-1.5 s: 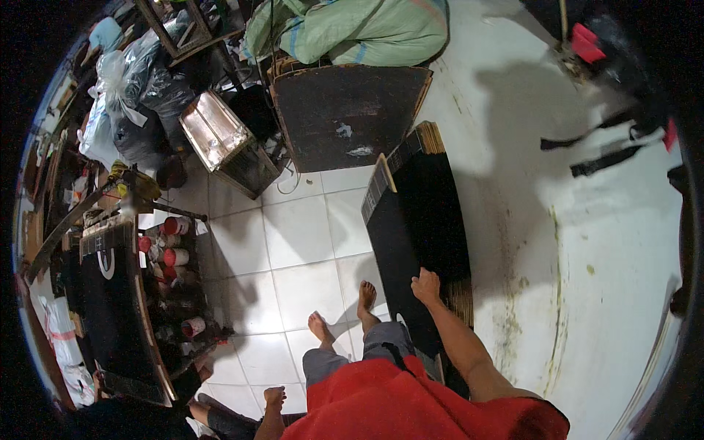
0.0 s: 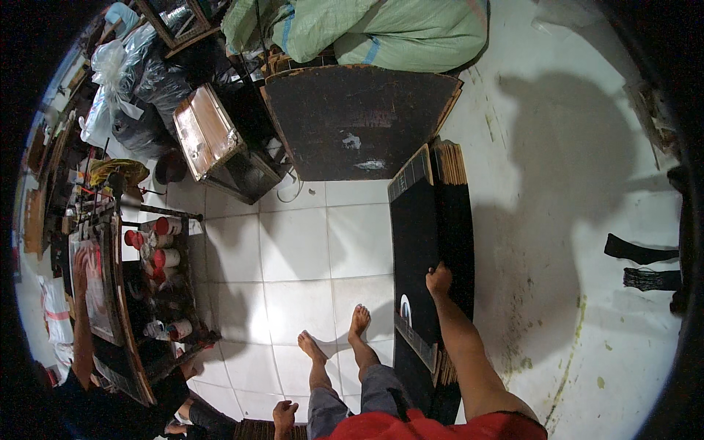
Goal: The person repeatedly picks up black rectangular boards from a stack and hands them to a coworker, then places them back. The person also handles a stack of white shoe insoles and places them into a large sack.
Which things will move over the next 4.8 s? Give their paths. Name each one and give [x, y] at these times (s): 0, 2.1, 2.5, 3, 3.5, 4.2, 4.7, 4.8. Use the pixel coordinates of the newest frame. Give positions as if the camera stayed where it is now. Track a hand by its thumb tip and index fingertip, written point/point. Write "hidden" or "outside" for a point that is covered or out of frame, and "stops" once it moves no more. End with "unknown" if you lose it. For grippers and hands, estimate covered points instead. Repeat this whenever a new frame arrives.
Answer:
black fabric-covered printed board: [113, 341] [113, 341] [113, 341] [113, 341] [113, 341] [99, 325] [105, 338] [119, 333]
left hand: [296, 405]/[290, 403] [280, 415]/[278, 410] [268, 414]/[269, 411] [225, 382]/[229, 380] [216, 372]/[219, 371] [142, 404]/[144, 406] [149, 415]/[150, 417] [145, 421]/[145, 424]
right hand: [432, 268]/[438, 269] [388, 403]/[389, 408] [383, 376]/[383, 377] [328, 379]/[332, 379] [340, 388]/[342, 390] [140, 338]/[145, 335] [128, 333]/[128, 326] [147, 348]/[144, 334]

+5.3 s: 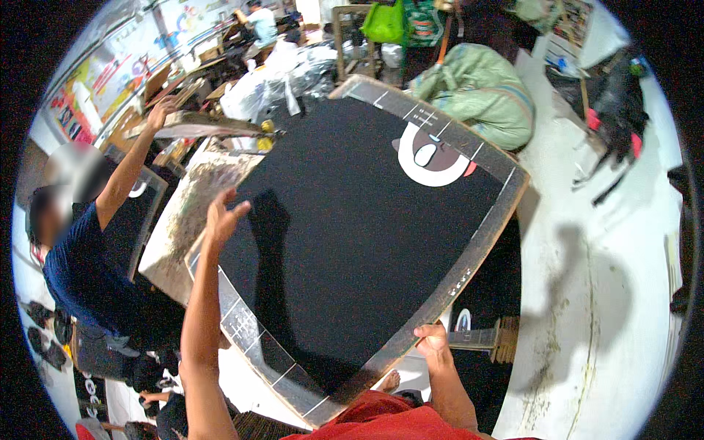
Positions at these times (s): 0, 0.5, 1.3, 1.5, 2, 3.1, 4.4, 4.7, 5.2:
black fabric-covered printed board: [352, 242] [419, 234] [396, 348] [410, 352] [447, 382] [458, 393] [458, 402] [454, 406] [454, 406]
left hand: [246, 205]/[233, 191] [312, 105]/[298, 109] [409, 369]/[418, 365] [402, 362]/[412, 346] [288, 410]/[283, 411] [314, 407]/[310, 406] [324, 398]/[320, 397] [317, 397]/[314, 396] [309, 368]/[308, 369]
right hand: [417, 332]/[418, 310] [412, 376]/[416, 368] [408, 386]/[413, 381] [419, 389]/[423, 385] [445, 404]/[448, 403] [455, 420]/[458, 420] [458, 425]/[467, 422] [437, 426]/[446, 423] [410, 431]/[417, 431]

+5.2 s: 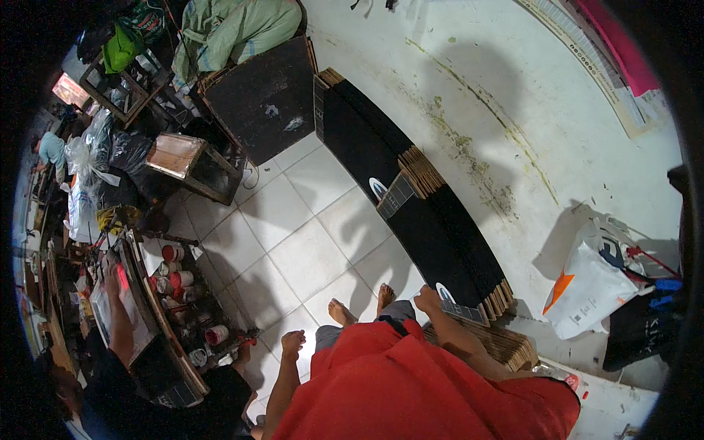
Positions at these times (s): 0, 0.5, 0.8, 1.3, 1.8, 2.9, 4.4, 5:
black fabric-covered printed board: [152, 357] [152, 357] [152, 357] [152, 357] [152, 357] [152, 357] [168, 238] [179, 167]
left hand: [302, 332]/[303, 333] [283, 324]/[285, 327] [290, 319]/[292, 321] [306, 285]/[308, 287] [312, 293]/[310, 293] [252, 352]/[253, 349] [158, 335]/[153, 341] [75, 228]/[78, 238]
right hand: [419, 298]/[424, 292] [400, 296]/[408, 299] [397, 269]/[403, 272] [380, 199]/[382, 200] [375, 219]/[378, 218] [363, 214]/[365, 210] [255, 222]/[245, 215] [309, 220]/[297, 213]

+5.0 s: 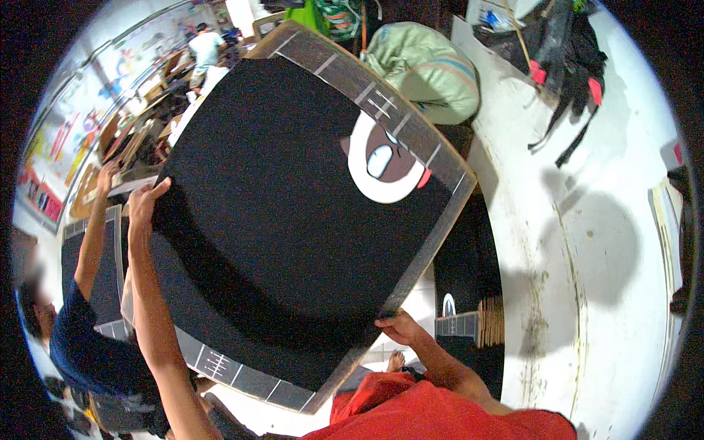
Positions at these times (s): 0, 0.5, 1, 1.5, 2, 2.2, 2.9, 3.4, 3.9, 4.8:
black fabric-covered printed board: [303, 225] [328, 261] [337, 263] [416, 290] [442, 281] [447, 270] [452, 265] stops
left hand: [170, 181]/[168, 188] [306, 266]/[283, 254] [344, 274]/[342, 249] [289, 376]/[281, 371] [352, 361]/[348, 363] [346, 367]/[341, 370] [344, 359]/[340, 362] [346, 358]/[343, 360] [331, 333]/[329, 334] [318, 375]/[319, 376]
right hand: [379, 326]/[373, 311] [366, 317]/[367, 294] [371, 290]/[377, 286] [429, 291]/[434, 288] [456, 282]/[462, 280] [460, 274]/[466, 272] [465, 260]/[471, 259] [463, 253]/[470, 250] [429, 315]/[437, 310] [424, 352]/[427, 351]

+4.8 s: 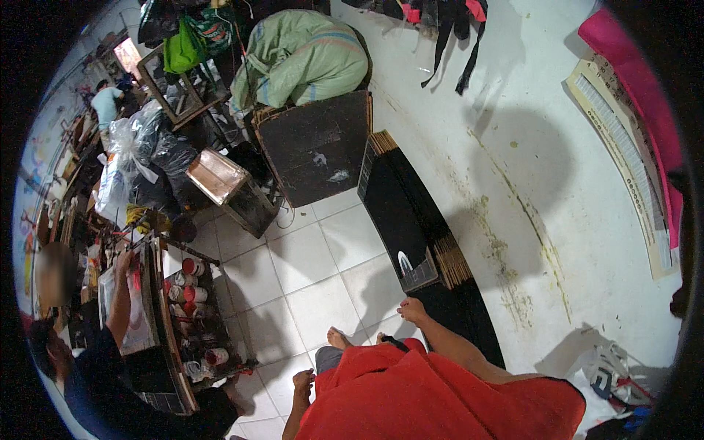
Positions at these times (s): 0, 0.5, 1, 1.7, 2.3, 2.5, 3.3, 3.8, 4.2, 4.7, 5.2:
black fabric-covered printed board: [145, 357] [145, 357] [145, 357] [130, 339] [168, 324] [215, 318] [264, 241] [334, 336] [353, 328] [419, 322] [442, 323]
left hand: [311, 371]/[313, 372] [330, 389]/[331, 388] [264, 405]/[266, 403] [182, 417]/[183, 418] [194, 427]/[194, 429] [176, 393]/[170, 395] [119, 242]/[108, 235] [336, 342]/[324, 334] [337, 341]/[332, 324] [321, 427]/[311, 425] [320, 415]/[313, 414]
right hand: [397, 311]/[400, 309] [424, 344]/[428, 345] [400, 313]/[400, 315] [178, 341]/[185, 338] [208, 317]/[203, 309] [278, 317]/[270, 307] [340, 351]/[336, 346] [351, 348]/[350, 334] [381, 346]/[381, 341] [426, 345]/[429, 342] [449, 350]/[451, 349]

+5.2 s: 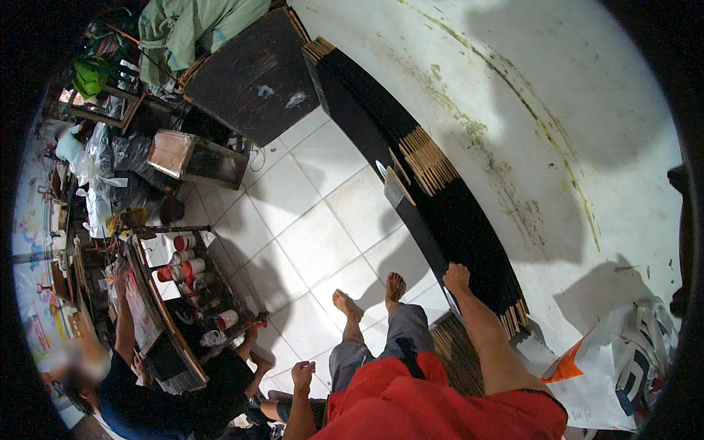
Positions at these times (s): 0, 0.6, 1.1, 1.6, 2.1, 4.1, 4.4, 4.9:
black fabric-covered printed board: [427, 242] [430, 237] [432, 236] [432, 237] [437, 243] [428, 224] stops
black fabric-covered printed board: [165, 352] [165, 352] [165, 352] [165, 352] [165, 352] [125, 335] [113, 327] [133, 262]
left hand: [313, 364]/[309, 364] [319, 364]/[316, 364] [321, 362]/[319, 362] [320, 364]/[319, 365] [318, 357]/[316, 357] [194, 396]/[196, 396] [184, 378]/[188, 381] [135, 350]/[142, 353]
right hand: [448, 272]/[452, 270] [457, 265]/[459, 265] [462, 260]/[464, 260] [463, 261]/[465, 260] [466, 261]/[470, 256] [160, 325]/[169, 323] [154, 315]/[153, 312] [210, 263]/[203, 251]

